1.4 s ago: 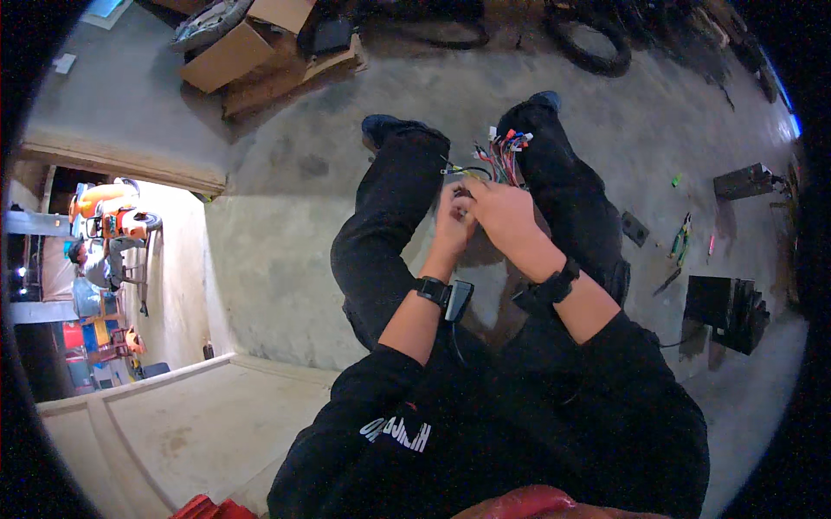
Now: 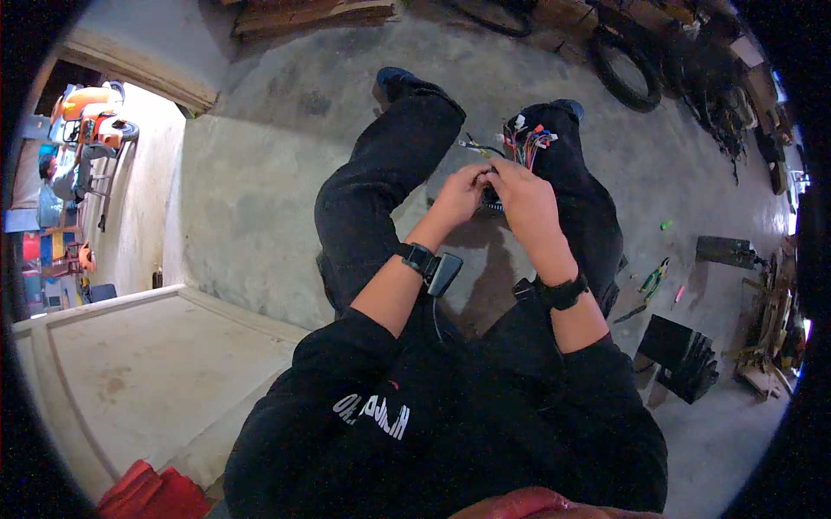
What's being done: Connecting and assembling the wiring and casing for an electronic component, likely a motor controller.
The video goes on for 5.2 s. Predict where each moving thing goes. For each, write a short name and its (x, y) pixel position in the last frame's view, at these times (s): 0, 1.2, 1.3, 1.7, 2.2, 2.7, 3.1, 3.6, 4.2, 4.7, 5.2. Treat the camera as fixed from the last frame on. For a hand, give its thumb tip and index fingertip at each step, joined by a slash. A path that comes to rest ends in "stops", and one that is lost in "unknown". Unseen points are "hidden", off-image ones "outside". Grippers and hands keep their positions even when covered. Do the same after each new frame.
silver finned motor controller with colored wires: (492, 197) (492, 197) (492, 197) (492, 197) (492, 197) (492, 197) (492, 197) (519, 199) (520, 239) (523, 173) (526, 182)
screwdriver with green and black handle: hidden hidden hidden (490, 174) (482, 175) (501, 173) (558, 215) (531, 235) (533, 217) (535, 201) (534, 203)
left hand: (486, 179)/(489, 163) (489, 179)/(492, 169) (488, 183)/(491, 172) (490, 180)/(481, 160) (484, 184)/(485, 163) (484, 176)/(483, 164) (457, 189)/(462, 194) (465, 168)/(473, 175) (491, 231)/(499, 241) (500, 197)/(489, 180) (490, 211)/(476, 177)
right hand: (496, 178)/(496, 163) (493, 179)/(497, 164) (492, 181)/(497, 165) (501, 183)/(492, 157) (492, 182)/(486, 163) (501, 182)/(504, 162) (587, 177)/(571, 175) (529, 182)/(516, 198) (515, 227)/(509, 236) (514, 205)/(514, 203) (509, 220)/(526, 187)

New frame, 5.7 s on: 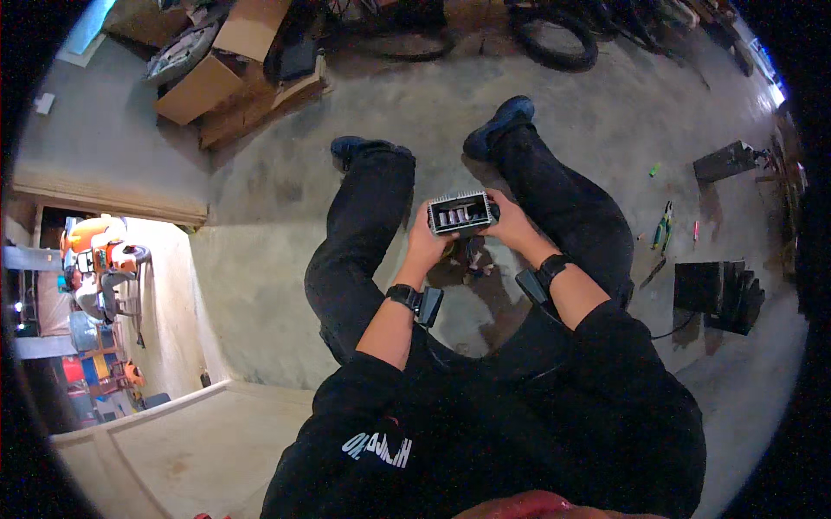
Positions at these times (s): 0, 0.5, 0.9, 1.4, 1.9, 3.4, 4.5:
silver finned motor controller with colored wires: (461, 214) (471, 219) (456, 223) (462, 219) (456, 221) (454, 251) (462, 250)
gray end plate with two black circles: (617, 226) (617, 226) (617, 226) (617, 226) (605, 219) (461, 234) (464, 230)
screwdriver with green and black handle: (493, 210) (497, 201) (502, 189) (596, 228) (632, 247) (504, 229) (497, 232)
left hand: (456, 237)/(435, 201) (454, 236)/(435, 197) (437, 234)/(414, 200) (443, 246)/(421, 211) (442, 251)/(418, 215) (459, 243)/(434, 204) (463, 243)/(431, 202)
right hand: (478, 231)/(485, 192) (473, 227)/(481, 189) (491, 188)/(496, 165) (622, 247)/(627, 238) (607, 228)/(608, 215) (488, 221)/(496, 210) (484, 223)/(495, 206)

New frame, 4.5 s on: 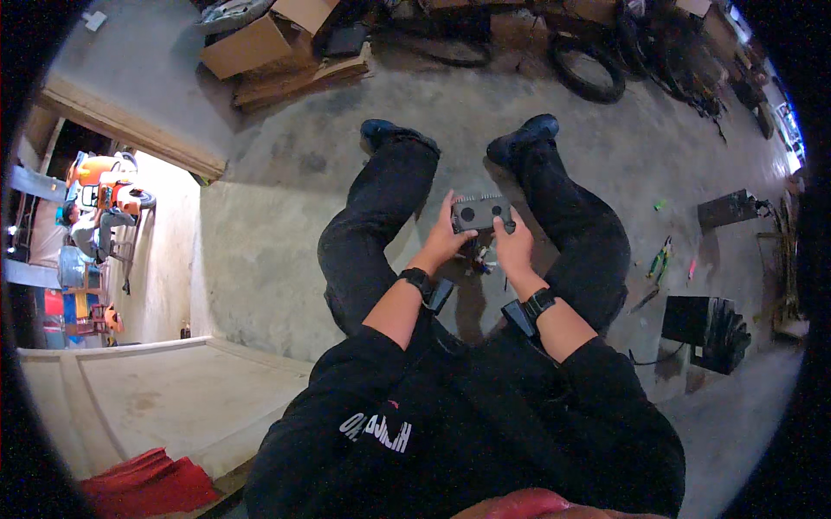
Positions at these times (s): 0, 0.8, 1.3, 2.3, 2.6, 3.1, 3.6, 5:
left hand: (474, 234)/(451, 191) (471, 236)/(448, 196) (468, 235)/(448, 195) (473, 237)/(448, 195) (475, 238)/(450, 197) (477, 240)/(453, 200) (464, 215)/(453, 199) (465, 238)/(455, 199)
right hand: (497, 218)/(509, 206) (495, 220)/(506, 211) (493, 219)/(506, 212) (496, 219)/(507, 212) (493, 222)/(506, 212) (495, 223)/(508, 215) (492, 220)/(503, 217) (482, 219)/(496, 217)

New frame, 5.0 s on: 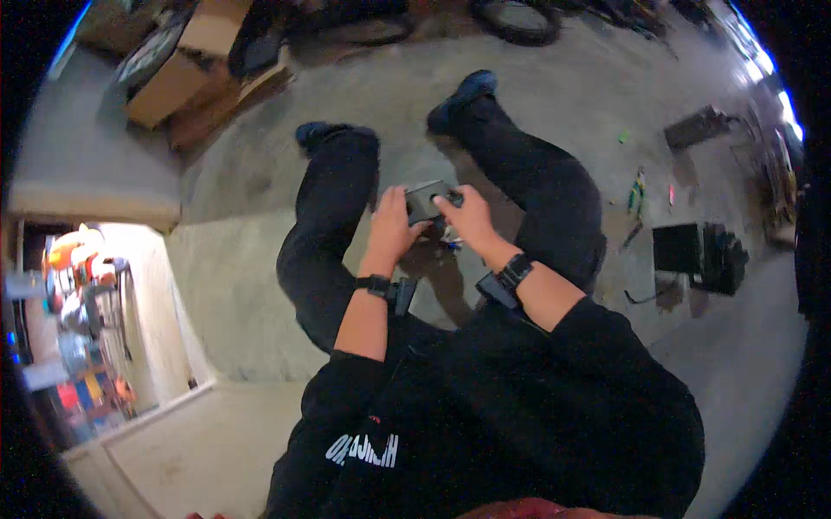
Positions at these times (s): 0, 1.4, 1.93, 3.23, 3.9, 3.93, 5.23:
silver finned motor controller with colored wires: (432, 215) (441, 207) (446, 198) (447, 207) (433, 217) stops
gray end plate with two black circles: (426, 201) (444, 200) (455, 195) (446, 197) (431, 202) stops
screwdriver with green and black handle: (454, 200) hidden hidden (501, 213) (491, 224) (490, 222) (484, 185)
left hand: (425, 223)/(404, 187) (442, 225)/(415, 186) (452, 222)/(425, 183) (434, 217)/(420, 185) (425, 227)/(402, 195) (426, 225)/(403, 193) (434, 225)/(406, 194)
right hand: (437, 200)/(452, 193) (500, 216)/(507, 207) (517, 219)/(522, 205) (483, 192)/(486, 195) (473, 180)/(472, 182) (473, 181)/(472, 182) (464, 186)/(467, 182)

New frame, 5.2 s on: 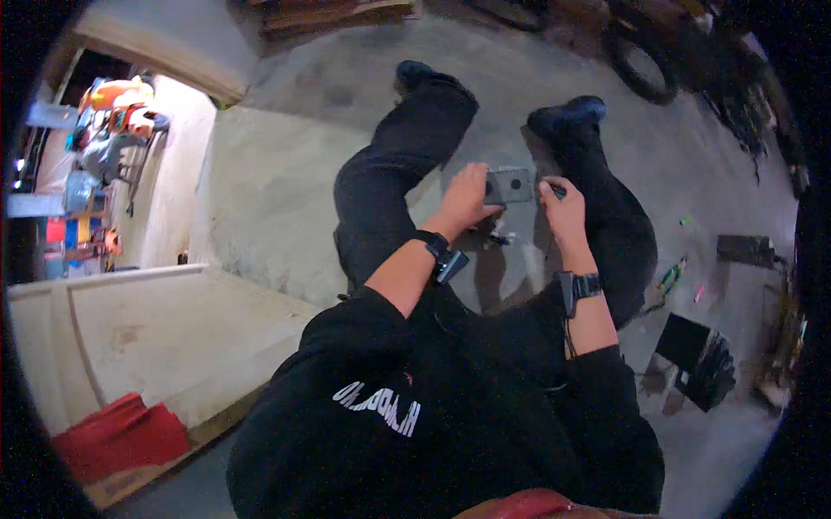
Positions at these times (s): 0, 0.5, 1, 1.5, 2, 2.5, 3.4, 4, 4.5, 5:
screwdriver with green and black handle: (558, 193) (549, 196) (550, 195) (555, 195) (554, 196) (551, 197) (543, 197) stops
left hand: (496, 207)/(485, 166) (499, 207)/(487, 167) (500, 208)/(490, 167) (504, 211)/(494, 170) (506, 212)/(495, 168) (511, 212)/(493, 168) (502, 212)/(491, 164) (528, 207)/(521, 165) (527, 200)/(515, 172) (523, 200)/(514, 167)
right hand: (541, 185)/(544, 184) (533, 190)/(537, 187) (533, 186)/(539, 184) (535, 187)/(541, 189) (535, 185)/(542, 189) (534, 187)/(540, 190) (526, 186)/(532, 191) (526, 187)/(531, 192) (523, 191)/(526, 197) (524, 188)/(531, 192)

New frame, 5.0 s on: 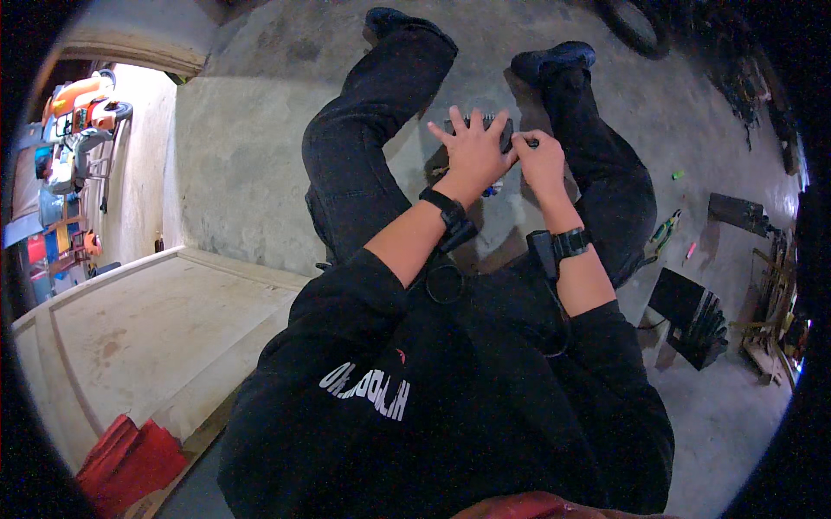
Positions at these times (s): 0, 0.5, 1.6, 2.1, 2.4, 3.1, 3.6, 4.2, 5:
screwdriver with green and black handle: (531, 144) (532, 144) (531, 147) (533, 145) (533, 147) (529, 147) (531, 147) (531, 148) (514, 166)

